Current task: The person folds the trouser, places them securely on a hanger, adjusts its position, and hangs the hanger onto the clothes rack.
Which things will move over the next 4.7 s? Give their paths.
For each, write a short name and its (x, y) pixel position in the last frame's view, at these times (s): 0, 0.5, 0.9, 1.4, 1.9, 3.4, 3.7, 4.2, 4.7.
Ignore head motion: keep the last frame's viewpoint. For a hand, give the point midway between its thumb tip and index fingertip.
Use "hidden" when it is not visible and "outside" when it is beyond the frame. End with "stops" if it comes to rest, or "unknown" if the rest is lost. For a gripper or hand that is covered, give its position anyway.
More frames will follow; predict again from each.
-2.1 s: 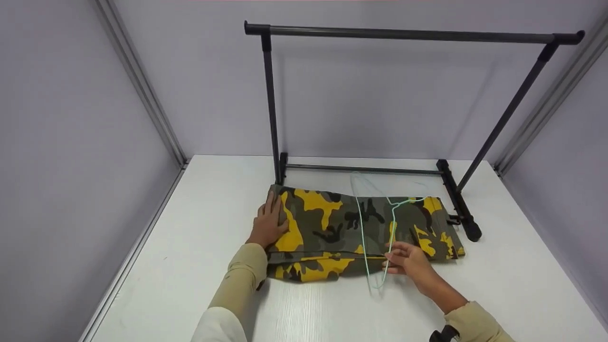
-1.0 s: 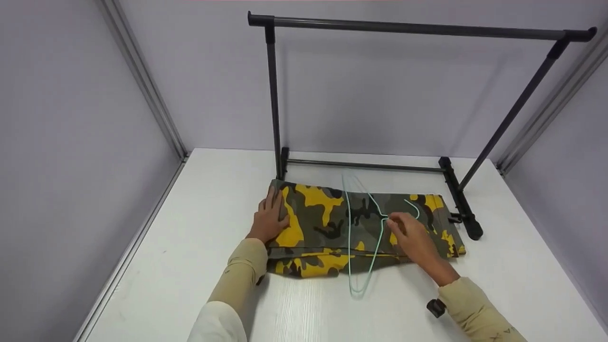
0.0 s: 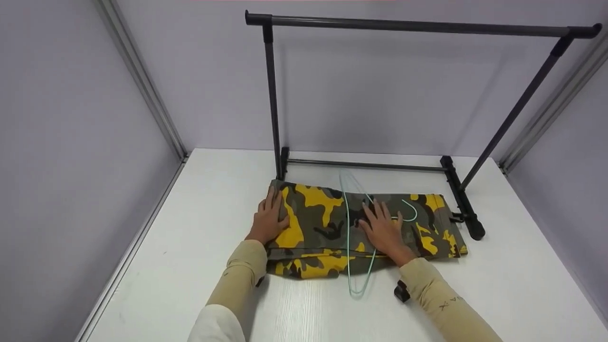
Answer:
yellow camouflage trousers: (361, 228) (361, 228) (359, 229) (358, 228) (363, 227) (379, 224) stops
left hand: (283, 204) (283, 204) (271, 206) (275, 213) (309, 190) (333, 188) (331, 189) (340, 194) (356, 217)

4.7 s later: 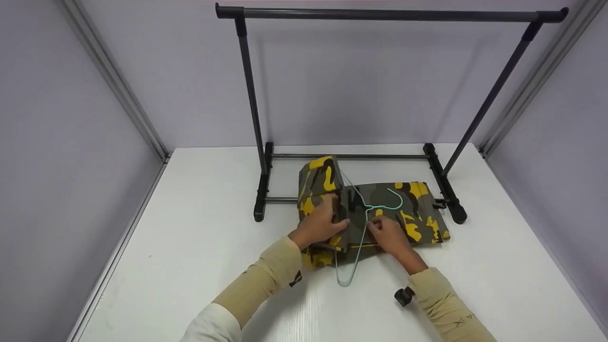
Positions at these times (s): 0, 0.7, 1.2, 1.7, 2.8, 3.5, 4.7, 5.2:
light teal wire hanger: (353, 219) (353, 219) (355, 219) (353, 217) (345, 218) (335, 217) (328, 207) (338, 209)
left hand: (342, 209) (341, 231) (347, 217) (343, 230) (335, 225) (334, 203) (328, 193) (337, 198)
right hand: (367, 223) (365, 220) (365, 217) (360, 211) (344, 209) (351, 212) (344, 179) (366, 173)

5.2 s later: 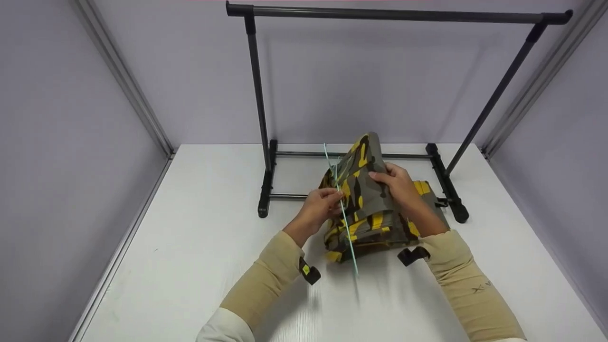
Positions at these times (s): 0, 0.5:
right hand: (370, 170) (397, 174)

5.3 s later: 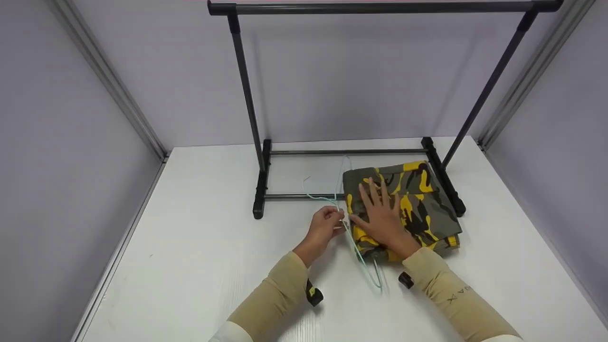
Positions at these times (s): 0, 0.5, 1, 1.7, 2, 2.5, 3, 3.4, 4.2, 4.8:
right hand: (356, 203) (351, 205) (356, 186) (410, 180) (414, 186) (416, 195) (419, 208) (411, 212) (387, 226) (379, 230)

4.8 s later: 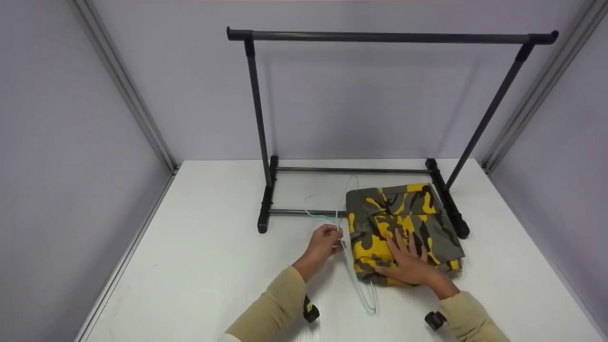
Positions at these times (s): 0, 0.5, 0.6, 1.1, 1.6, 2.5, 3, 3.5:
yellow camouflage trousers: (402, 234) (402, 234) (402, 234) (402, 233) (402, 233) (404, 232) (408, 222) (366, 220)
light teal wire hanger: (348, 238) (348, 238) (348, 238) (347, 237) (346, 239) (350, 231) (373, 210) (368, 184)
left hand: (339, 230) (340, 231) (340, 231) (339, 226) (335, 226) (344, 213) (367, 188) (359, 155)
right hand: (382, 249) (382, 251) (381, 251) (370, 251) (354, 243) (354, 234) (370, 215) (378, 210)

